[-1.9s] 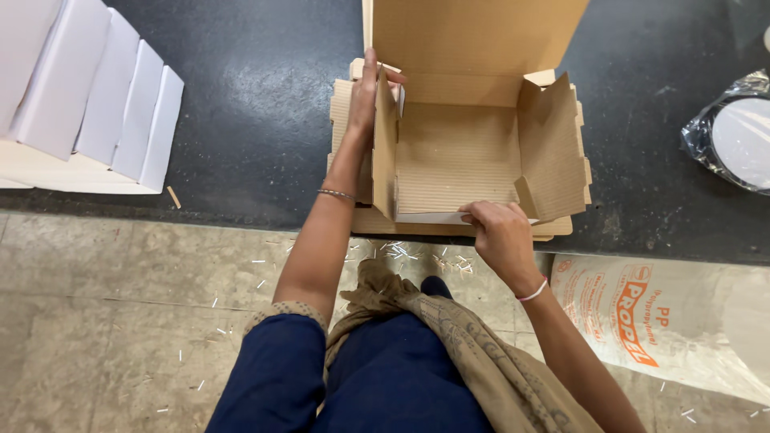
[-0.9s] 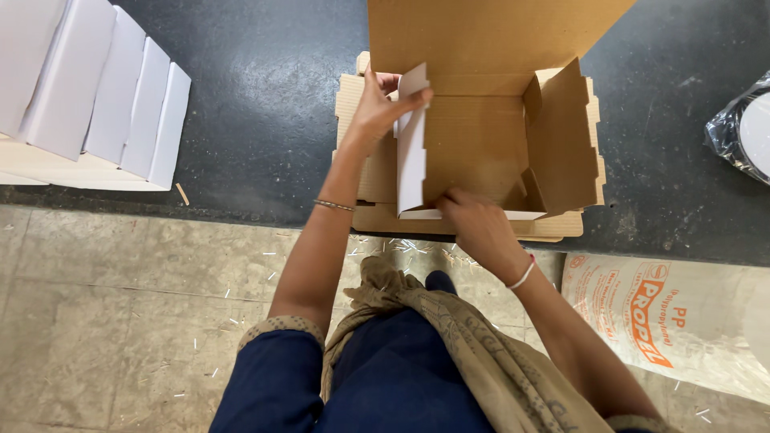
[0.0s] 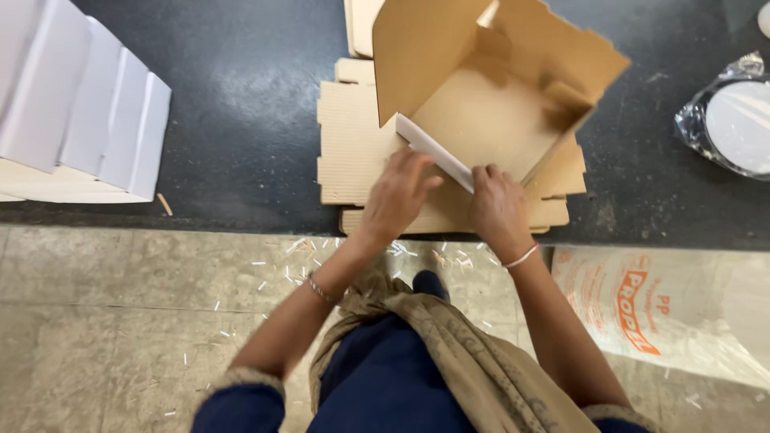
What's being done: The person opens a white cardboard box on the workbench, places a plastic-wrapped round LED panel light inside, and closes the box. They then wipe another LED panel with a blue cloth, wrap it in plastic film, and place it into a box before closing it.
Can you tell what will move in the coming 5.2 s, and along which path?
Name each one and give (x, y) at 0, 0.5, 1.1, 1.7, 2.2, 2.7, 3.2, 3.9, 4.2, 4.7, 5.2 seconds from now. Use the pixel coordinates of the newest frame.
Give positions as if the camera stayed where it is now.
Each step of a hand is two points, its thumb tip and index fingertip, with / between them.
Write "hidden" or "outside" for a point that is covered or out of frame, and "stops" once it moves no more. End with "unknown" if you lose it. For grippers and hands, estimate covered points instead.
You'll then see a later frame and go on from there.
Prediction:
white cardboard mailer box: (491, 106) (487, 103) (439, 110) (444, 120) (444, 122) (441, 117) (438, 116) (435, 120) (427, 118) (430, 130) (446, 124)
plastic-wrapped round LED panel light: (736, 126) (736, 126) (736, 126) (736, 126) (736, 126) (736, 126) (736, 126) (736, 126) (736, 126) outside outside
left hand: (434, 175)/(421, 151) (454, 173)/(437, 152) (398, 127)/(409, 109) (403, 145)/(402, 124) (461, 197)/(445, 198) (442, 175)/(437, 157) (462, 186)/(447, 173) (461, 179)/(448, 182) (483, 212)/(482, 152) (502, 182)/(515, 173) (524, 178)/(526, 163)
right hand: (475, 190)/(473, 178) (455, 173)/(475, 176) (552, 112)/(585, 102) (534, 191)/(538, 166) (537, 167)/(514, 155) (513, 147)/(491, 136) (503, 177)/(486, 151) (466, 184)/(485, 165) (512, 132)/(524, 93) (687, 139)/(719, 111) outside

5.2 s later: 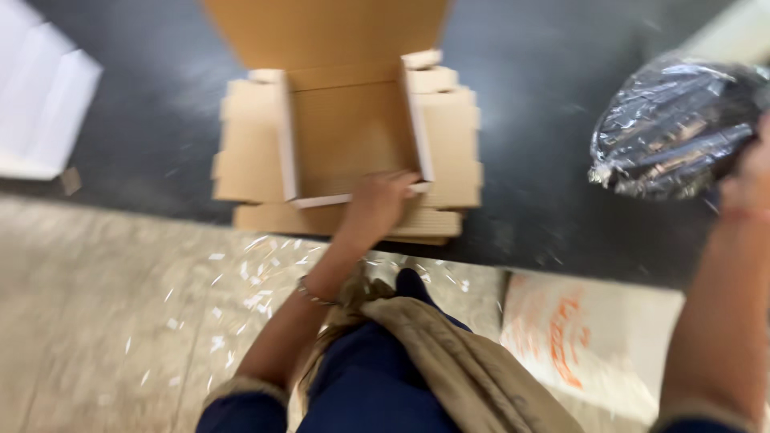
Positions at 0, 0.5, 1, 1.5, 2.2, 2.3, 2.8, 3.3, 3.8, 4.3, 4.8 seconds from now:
white cardboard mailer box: (351, 130) (353, 123) (353, 123) (353, 129) (359, 144) (360, 146) (353, 126) (337, 69) (331, 61) (343, 52) (339, 51)
plastic-wrapped round LED panel light: (680, 126) (376, 114) (351, 138) (351, 138) hidden hidden hidden hidden hidden hidden hidden
left hand: (411, 190)/(415, 176) (250, 144)/(249, 130) (244, 13)/outside outside (294, 208)/(292, 150) (299, 217)/(293, 152) (255, 146)/(229, 86) (237, 8)/outside outside outside outside
right hand: (737, 115)/(721, 115) (431, 68)/(426, 71) (447, 14)/outside outside (425, 210)/(414, 150) (422, 214)/(414, 152) (433, 137)/(434, 103) (451, 31)/(447, 8) outside outside (448, 4)/outside

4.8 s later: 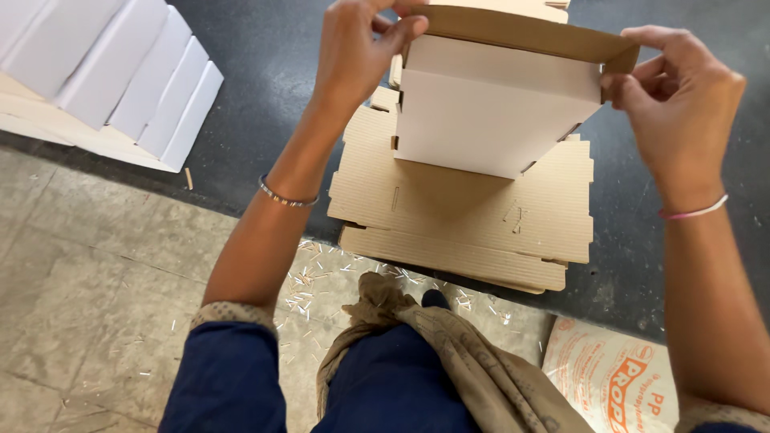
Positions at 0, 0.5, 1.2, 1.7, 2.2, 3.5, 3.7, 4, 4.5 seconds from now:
white cardboard mailer box: (487, 102) (481, 105) (486, 110) (484, 110) (487, 112) (273, 233) (186, 286) (141, 210) outside
left hand: (426, 18)/(414, 0) (414, 71)/(412, 56) (381, 117)/(374, 110) (325, 131)/(317, 129) (386, 129)/(383, 129) (278, 318)/(269, 289) (201, 380)/(197, 343) (104, 320)/(105, 278) outside
right hand: (622, 76)/(628, 41) (576, 126)/(592, 99) (590, 130)/(600, 101) (582, 120)/(594, 99) (583, 120)/(592, 97) (423, 296)/(427, 242) (392, 283)/(389, 234) (355, 284)/(341, 279) (280, 140)/(273, 132)

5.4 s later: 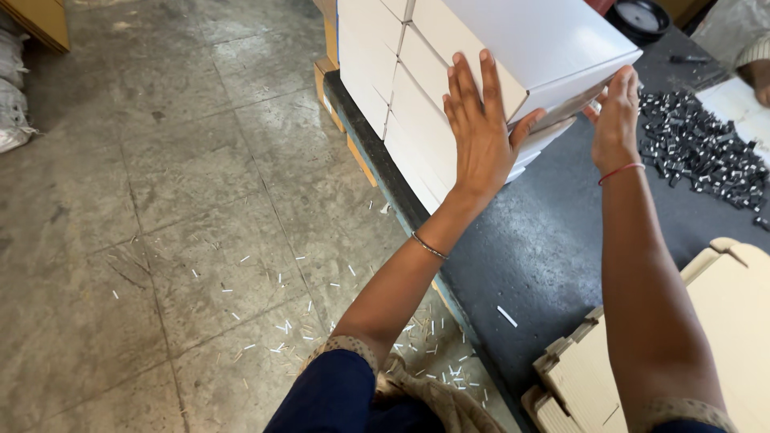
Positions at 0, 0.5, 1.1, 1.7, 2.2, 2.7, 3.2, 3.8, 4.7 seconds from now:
white cardboard mailer box: (704, 361) (704, 361) outside outside outside outside outside outside outside
left hand: (543, 113)/(484, 57) (534, 179)/(503, 131) (536, 348)/(541, 342) (546, 385)/(537, 349) (547, 392)/(537, 344) (547, 426)/(550, 427) (558, 420)/(584, 391) outside/(617, 411) (641, 376)/(663, 359)
right hand: (628, 62)/(610, 54) (581, 135)/(564, 145) (587, 412)/(623, 392) outside outside outside outside outside outside

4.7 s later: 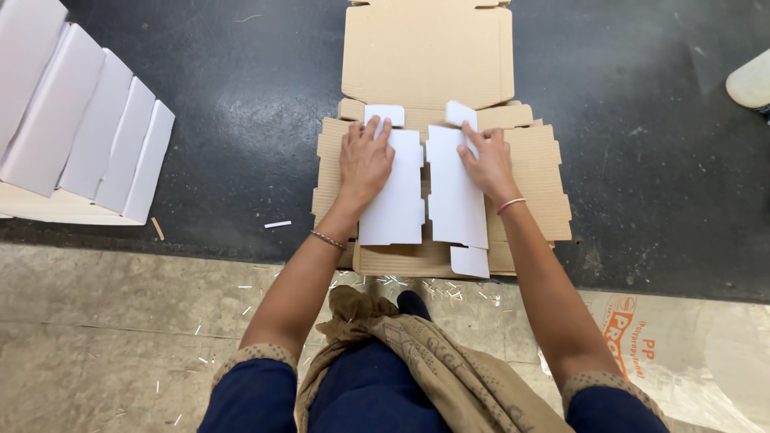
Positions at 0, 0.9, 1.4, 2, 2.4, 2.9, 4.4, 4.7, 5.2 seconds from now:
white cardboard mailer box: (425, 183) (422, 186) (422, 185) (426, 184) (432, 175) (424, 180) (433, 181) (454, 168) (457, 164)
left hand: (390, 142)/(388, 116) (276, 136)/(290, 124) (384, 272)/(387, 247) (306, 223)/(305, 192) (358, 79)/(366, 95) (336, 96)/(365, 118) (378, 171)/(350, 143) (421, 247)/(410, 213) (423, 222)/(414, 203)
right hand: (459, 148)/(465, 122) (603, 153)/(554, 149) (453, 294)/(453, 274) (457, 250)/(439, 242) (460, 248)/(442, 242) (453, 251)/(438, 245) (373, 245)/(370, 239) (438, 234)/(445, 224) (430, 226)/(449, 223)

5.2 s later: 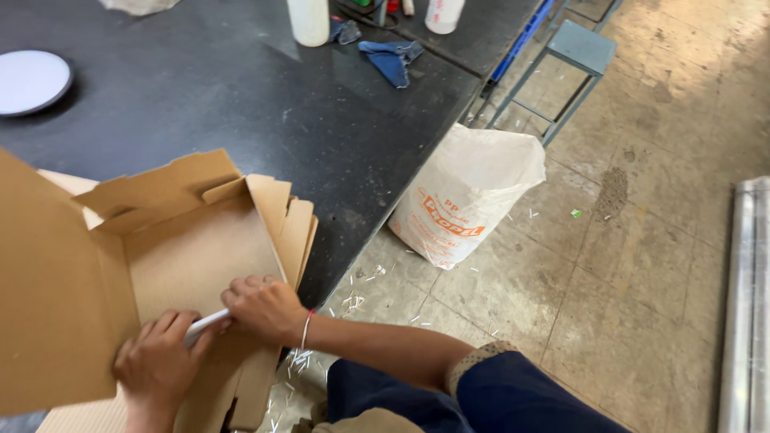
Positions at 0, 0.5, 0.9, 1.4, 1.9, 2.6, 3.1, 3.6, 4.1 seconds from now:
white cardboard mailer box: (192, 259) (201, 262) (168, 287) (193, 275) (192, 272) (182, 266) (181, 269) (186, 258) (197, 303)
left hand: (219, 327)/(195, 325) (200, 343)/(192, 329) (249, 310)/(218, 299) (181, 352)/(173, 335) (276, 301)/(254, 303) (231, 295)/(194, 294) (257, 275)/(244, 287) (258, 253)/(251, 279) (275, 270)/(235, 253)
right hand: (228, 323)/(238, 303) (242, 352)/(236, 322) (241, 208)/(250, 182) (327, 270)/(316, 261) (287, 226)/(264, 233) (252, 227)/(215, 240) (269, 267)/(245, 249) (269, 264)/(260, 244) (228, 220)/(200, 201)

